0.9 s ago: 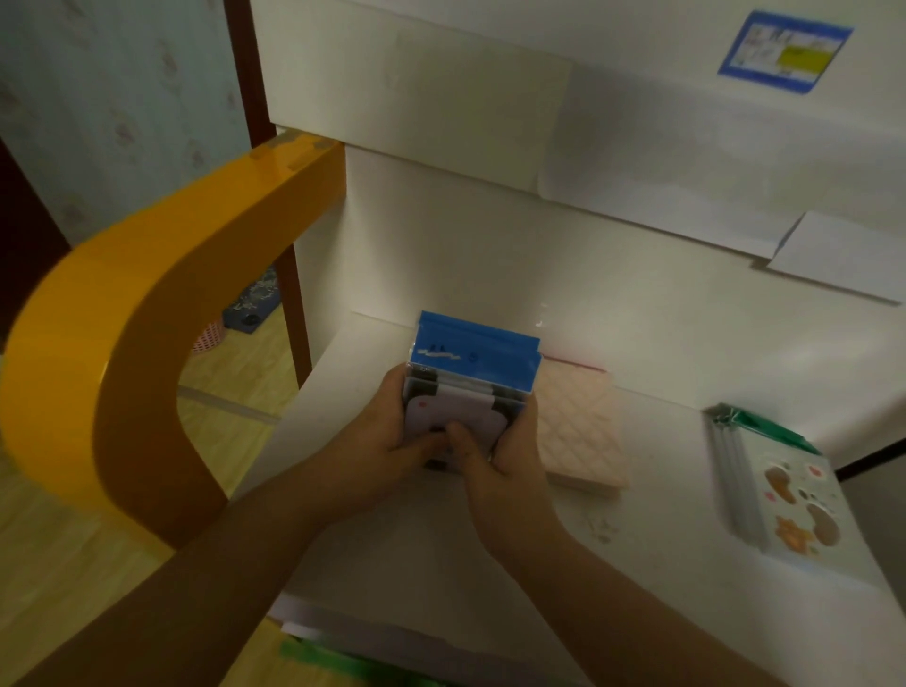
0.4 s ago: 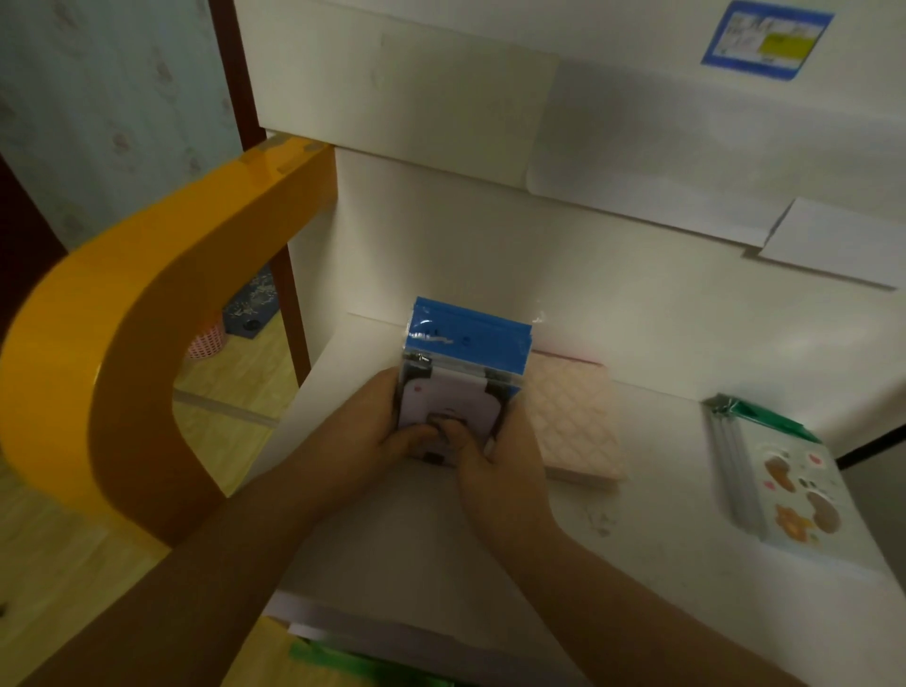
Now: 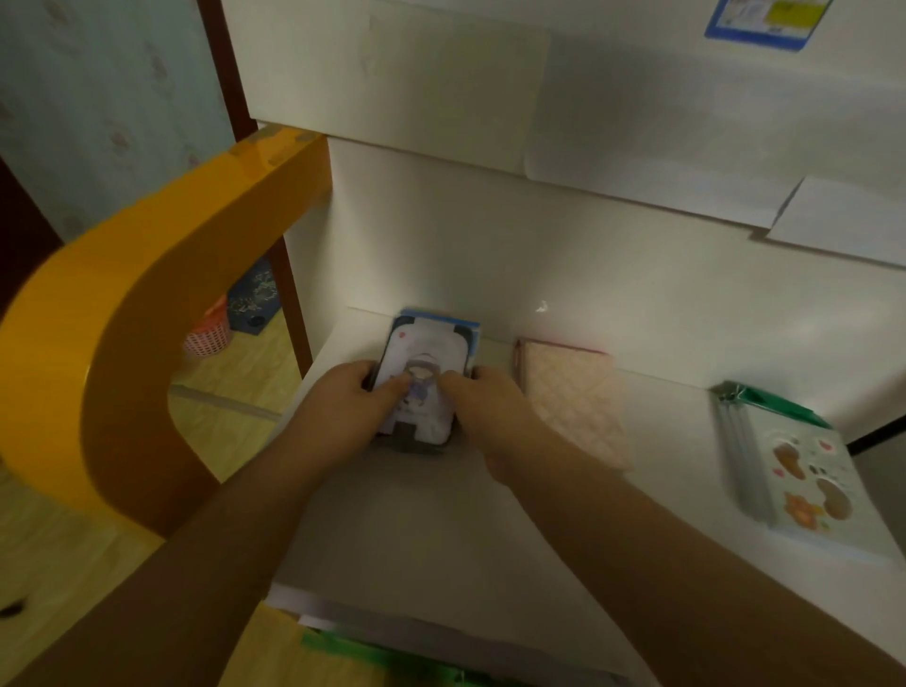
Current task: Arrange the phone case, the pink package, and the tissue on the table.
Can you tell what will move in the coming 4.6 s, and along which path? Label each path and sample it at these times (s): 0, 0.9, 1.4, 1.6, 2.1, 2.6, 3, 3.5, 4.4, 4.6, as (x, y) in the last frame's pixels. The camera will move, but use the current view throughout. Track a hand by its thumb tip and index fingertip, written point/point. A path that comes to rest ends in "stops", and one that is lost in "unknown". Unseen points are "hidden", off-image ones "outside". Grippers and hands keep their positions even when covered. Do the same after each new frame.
stack of cartoon phone cases with blue header: (423, 380) (395, 384) stops
pink quilted package: (569, 401) (569, 401) (578, 404) (581, 414) (630, 393) (620, 405) (613, 407) (591, 421) (580, 431) (555, 429)
left hand: (405, 370)/(401, 376) (503, 375)/(487, 350) (554, 403)/(558, 406) (560, 408)/(563, 418) (604, 423)/(594, 373) (624, 435)/(582, 372) (608, 435)/(573, 378) (591, 398)/(572, 391) (607, 428)/(572, 368) (707, 454)/(685, 383)
right hand: (439, 378)/(439, 384) (513, 381)/(523, 366) (588, 425)/(616, 398) (603, 438)/(634, 401) (635, 426)/(654, 386) (628, 437)/(670, 389) (627, 445)/(654, 404) (629, 419)/(622, 417) (639, 428)/(667, 401) (697, 434)/(722, 396)

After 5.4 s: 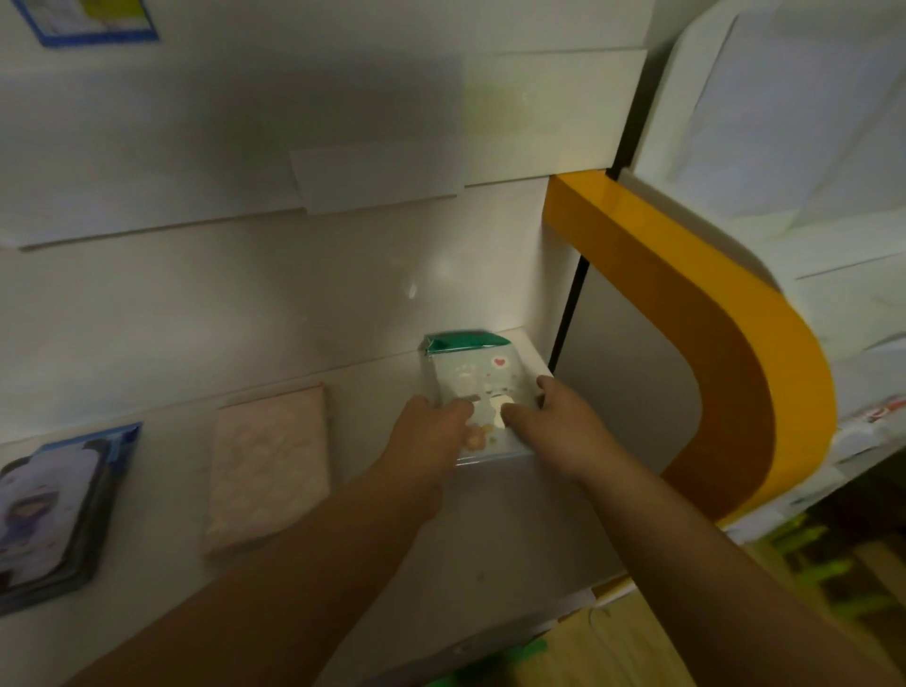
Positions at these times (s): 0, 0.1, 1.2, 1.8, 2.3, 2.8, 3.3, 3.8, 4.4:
green-topped tissue packs with footprint print: (481, 397) (483, 400) (519, 396) (499, 386) (512, 380) (510, 373) (496, 379) (492, 390) (491, 391)
left hand: (472, 405)/(457, 405) (475, 394)/(466, 407) (498, 428)/(464, 373) (482, 416)/(449, 377) (479, 421)/(438, 374) (480, 423)/(434, 372) (493, 402)/(457, 396) (489, 404)/(450, 403) (478, 417)/(454, 411)
right hand: (506, 406)/(524, 386) (507, 415)/(522, 393) (518, 426)/(535, 371) (514, 401)/(514, 382) (507, 411)/(520, 364) (508, 408)/(516, 370) (514, 381)/(514, 411) (503, 395)/(516, 425) (499, 396)/(513, 426)

